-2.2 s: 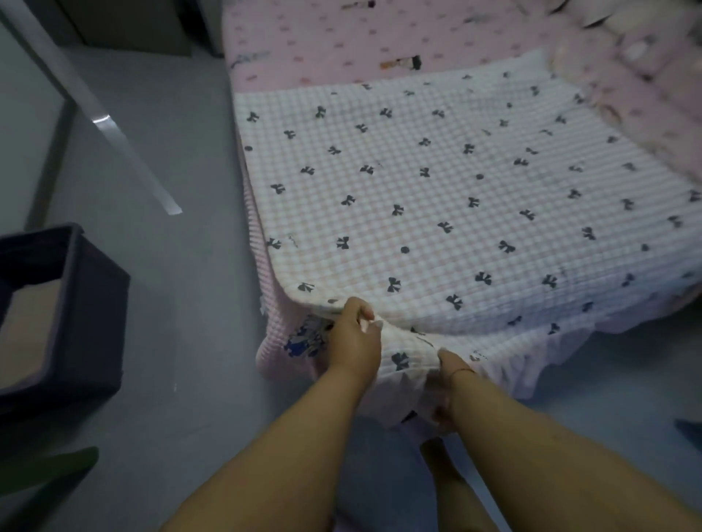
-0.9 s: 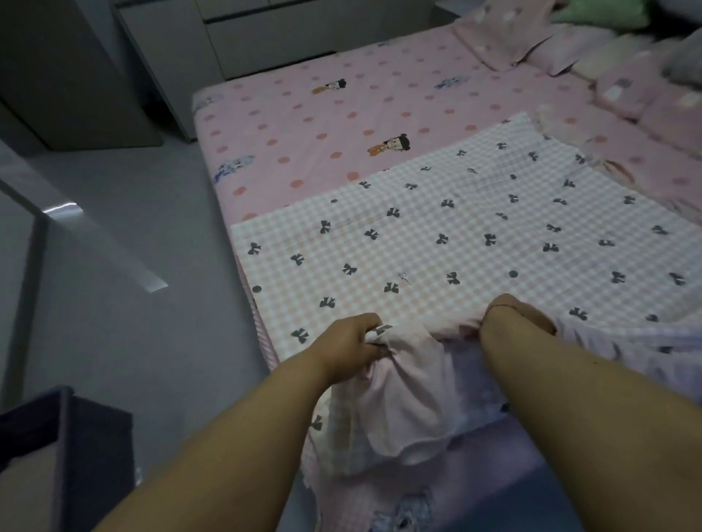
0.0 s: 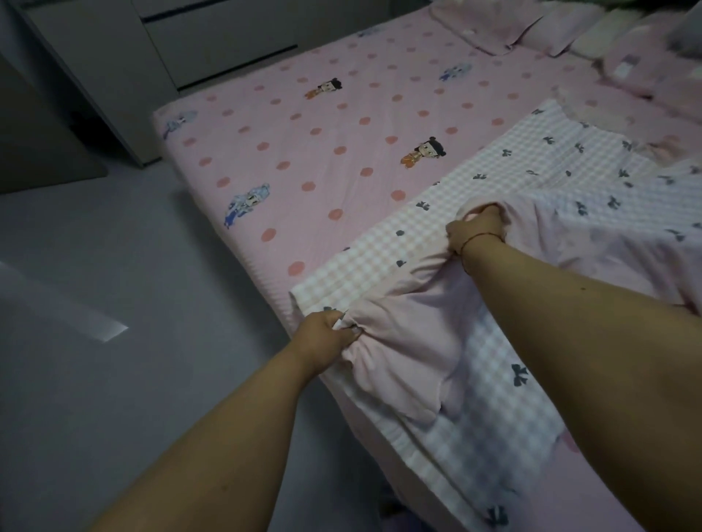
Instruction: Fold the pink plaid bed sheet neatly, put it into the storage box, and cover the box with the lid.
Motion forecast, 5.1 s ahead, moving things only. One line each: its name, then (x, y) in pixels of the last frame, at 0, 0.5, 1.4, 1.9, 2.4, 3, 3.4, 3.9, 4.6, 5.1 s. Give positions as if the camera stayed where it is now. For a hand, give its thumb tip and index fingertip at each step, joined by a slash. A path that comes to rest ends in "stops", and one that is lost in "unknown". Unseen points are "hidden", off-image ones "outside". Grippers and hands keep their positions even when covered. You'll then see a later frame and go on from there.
pink plaid bed sheet with bows: (516, 285) (473, 232) (505, 206) (533, 197) (523, 187) (526, 190) (531, 192) (535, 192) (543, 174) (540, 188)
left hand: (355, 331)/(348, 342) (309, 274)/(298, 270) (453, 221)/(467, 212) (502, 223)/(522, 211) (469, 201)/(498, 188) (488, 190)/(493, 180) (506, 197)/(513, 183) (498, 216)/(496, 208) (497, 220)/(499, 209) (504, 209)/(506, 200)

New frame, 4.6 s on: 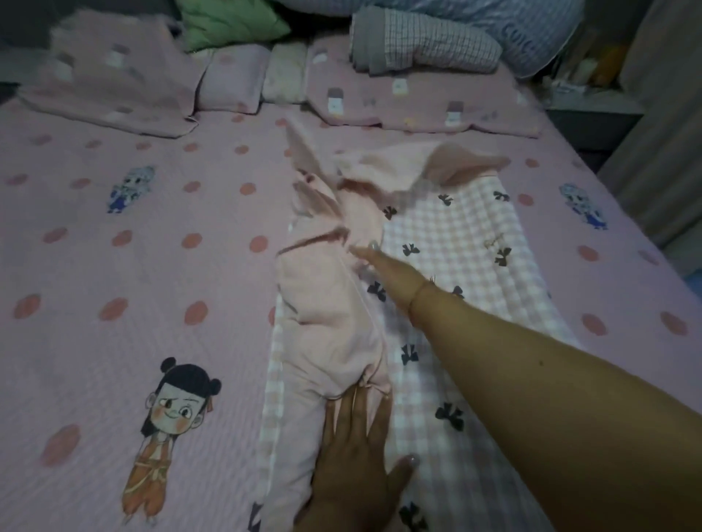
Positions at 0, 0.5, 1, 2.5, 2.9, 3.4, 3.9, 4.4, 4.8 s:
pink plaid bed sheet with bows: (411, 329) (422, 349) (446, 415) outside outside outside hidden hidden hidden
left hand: (411, 456)/(382, 405) (418, 448)/(386, 392) (431, 523)/(381, 449) unknown
right hand: (360, 249)/(349, 257) (388, 340)/(383, 340) (405, 449)/(398, 421) unknown

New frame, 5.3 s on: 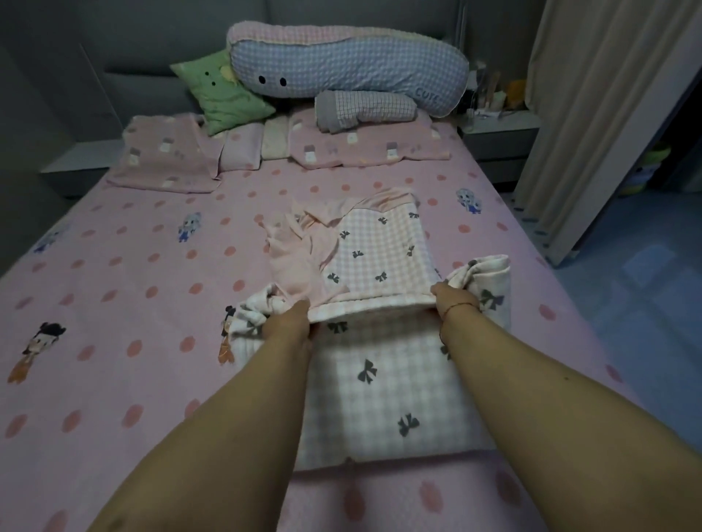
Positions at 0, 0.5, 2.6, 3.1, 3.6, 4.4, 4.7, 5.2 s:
pink plaid bed sheet with bows: (373, 335) (364, 331) (366, 511) (356, 409) (348, 328) (363, 311) (359, 316) (357, 323)
left hand: (311, 294)/(301, 306) (358, 395)/(343, 374) outside unknown
right hand: (427, 283)/(439, 293) (391, 382)/(398, 365) unknown

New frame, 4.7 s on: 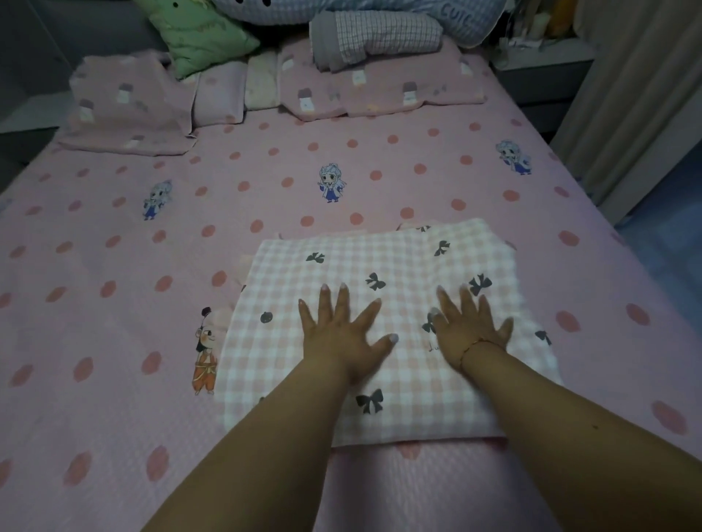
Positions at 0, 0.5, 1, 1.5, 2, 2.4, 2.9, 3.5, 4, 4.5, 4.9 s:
pink plaid bed sheet with bows: (384, 335) (378, 336) (375, 344) (382, 373) (412, 486) outside outside hidden hidden hidden hidden
left hand: (395, 331)/(378, 292) (310, 312)/(266, 293) (296, 309)/(241, 318) (305, 337)/(306, 362) (288, 426)/(293, 447) (277, 488)/(275, 502) outside unknown
right hand: (436, 309)/(440, 284) (440, 286)/(457, 256) (447, 287)/(486, 264) (446, 321)/(461, 324) (537, 397)/(522, 398) outside/(638, 523) unknown

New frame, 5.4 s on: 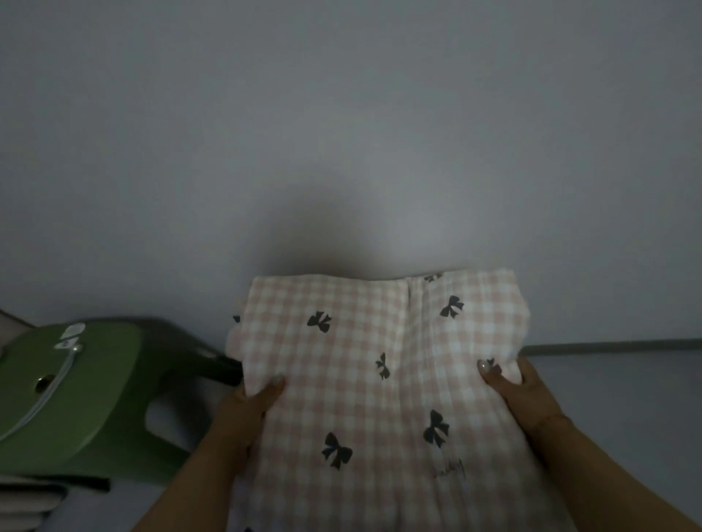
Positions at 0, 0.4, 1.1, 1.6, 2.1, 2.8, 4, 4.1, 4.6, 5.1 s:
pink plaid bed sheet with bows: (384, 406) (377, 417) (366, 431) (358, 436) (364, 438) stops
pink box lid with purple handle: (381, 301) (381, 301) (381, 301) (381, 301) (381, 301) (381, 301) (381, 301) (381, 301) (379, 304) (369, 318)
left hand: (289, 376)/(280, 380) (307, 400)/(302, 402) (291, 404)/(273, 407) (331, 381)/(320, 357) (325, 390)/(319, 369) (336, 420)/(325, 390) (333, 339)/(330, 330) (331, 342)/(325, 335) (336, 333)/(333, 341) (315, 312)/(321, 312)
right hand: (477, 360)/(485, 356) (452, 378)/(461, 377) (432, 399)/(467, 389) (389, 384)/(399, 356) (399, 389)/(404, 370) (401, 374)/(414, 353) (387, 351)/(388, 352) (389, 329)/(388, 338) (398, 295)/(391, 295) (380, 302)/(379, 306)

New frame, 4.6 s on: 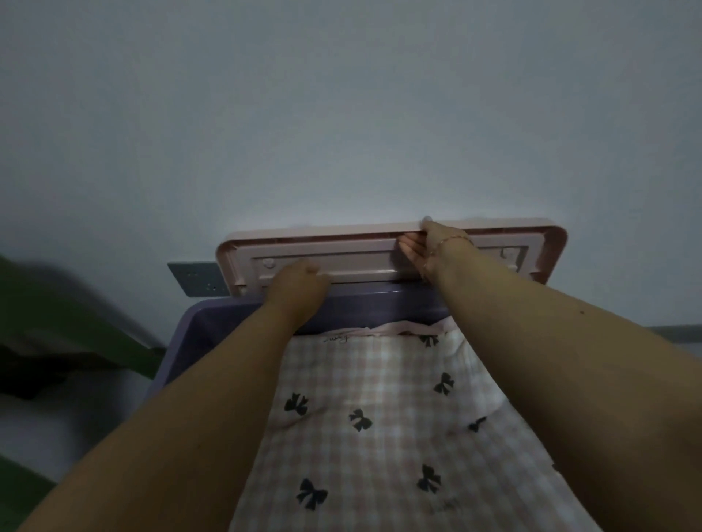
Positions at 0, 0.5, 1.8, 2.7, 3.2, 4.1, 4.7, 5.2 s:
pink box lid with purple handle: (386, 256) (377, 250) (359, 302) (385, 485) outside (383, 469) (376, 457) (376, 448)
left hand: (324, 276)/(321, 288) (291, 209)/(303, 215) (205, 333)/(253, 332) outside outside (217, 431)/(148, 405) (198, 389)/(159, 386) (184, 386)/(164, 416)
right hand: (421, 217)/(409, 223) (402, 193)/(401, 197) (473, 330)/(465, 322) outside outside (565, 384)/(595, 351) (561, 372)/(584, 388) (551, 371)/(560, 399)

